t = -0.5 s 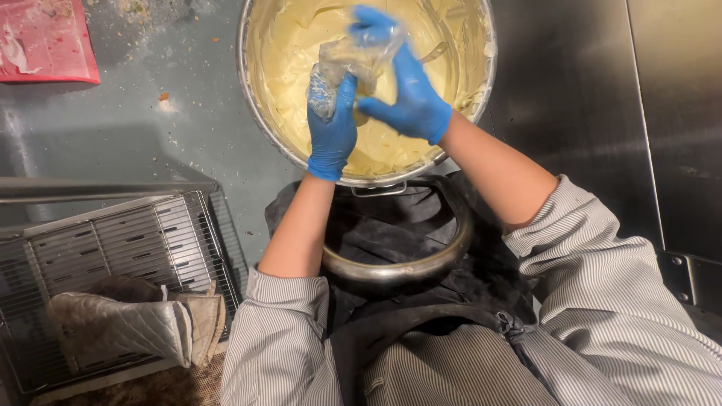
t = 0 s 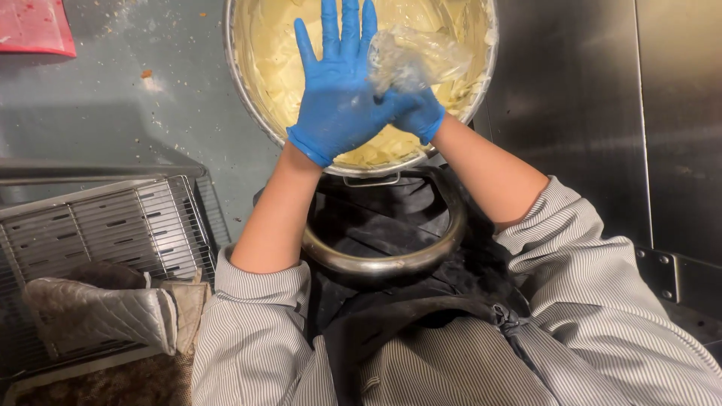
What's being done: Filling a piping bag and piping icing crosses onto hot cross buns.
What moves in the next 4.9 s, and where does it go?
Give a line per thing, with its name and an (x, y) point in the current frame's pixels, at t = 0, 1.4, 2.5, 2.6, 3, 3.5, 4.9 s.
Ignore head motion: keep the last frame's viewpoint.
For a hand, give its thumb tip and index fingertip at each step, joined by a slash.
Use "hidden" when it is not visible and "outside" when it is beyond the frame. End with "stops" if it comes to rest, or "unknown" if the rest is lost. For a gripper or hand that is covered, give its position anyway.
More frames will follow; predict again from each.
clear piping bag of pale yellow cream: (408, 70) (508, 39) (501, 33) (501, 51) (353, 166) hidden hidden
left hand: (413, 96)/(361, 9) (407, 173)/(391, 148) (382, 246)/(358, 214) (379, 247)/(355, 216) (397, 329)/(293, 219) unknown
right hand: (363, 97)/(356, 62) (531, 86)/(519, 101) (581, 10)/(559, 31) outside/(551, 22) outside/(387, 24) unknown

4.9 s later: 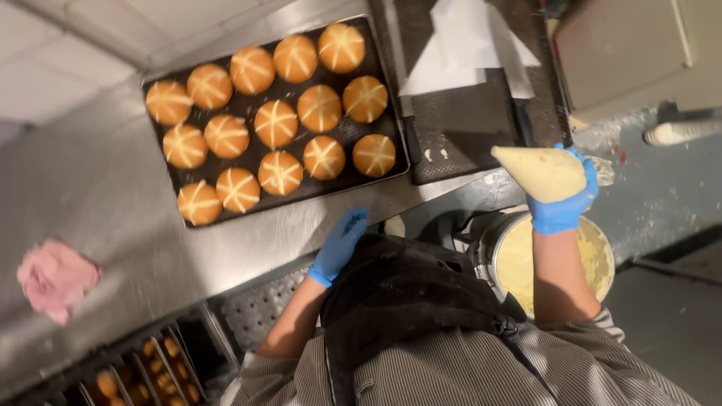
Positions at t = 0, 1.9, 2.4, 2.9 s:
clear piping bag of pale yellow cream: (546, 173) (490, 145) stops
black baking tray of hot cross buns: (275, 122) (275, 122) (281, 123) (270, 137)
right hand: (592, 162)/(575, 160) (383, 181)/(373, 187) (383, 174)/(382, 175) (388, 168)/(385, 168)

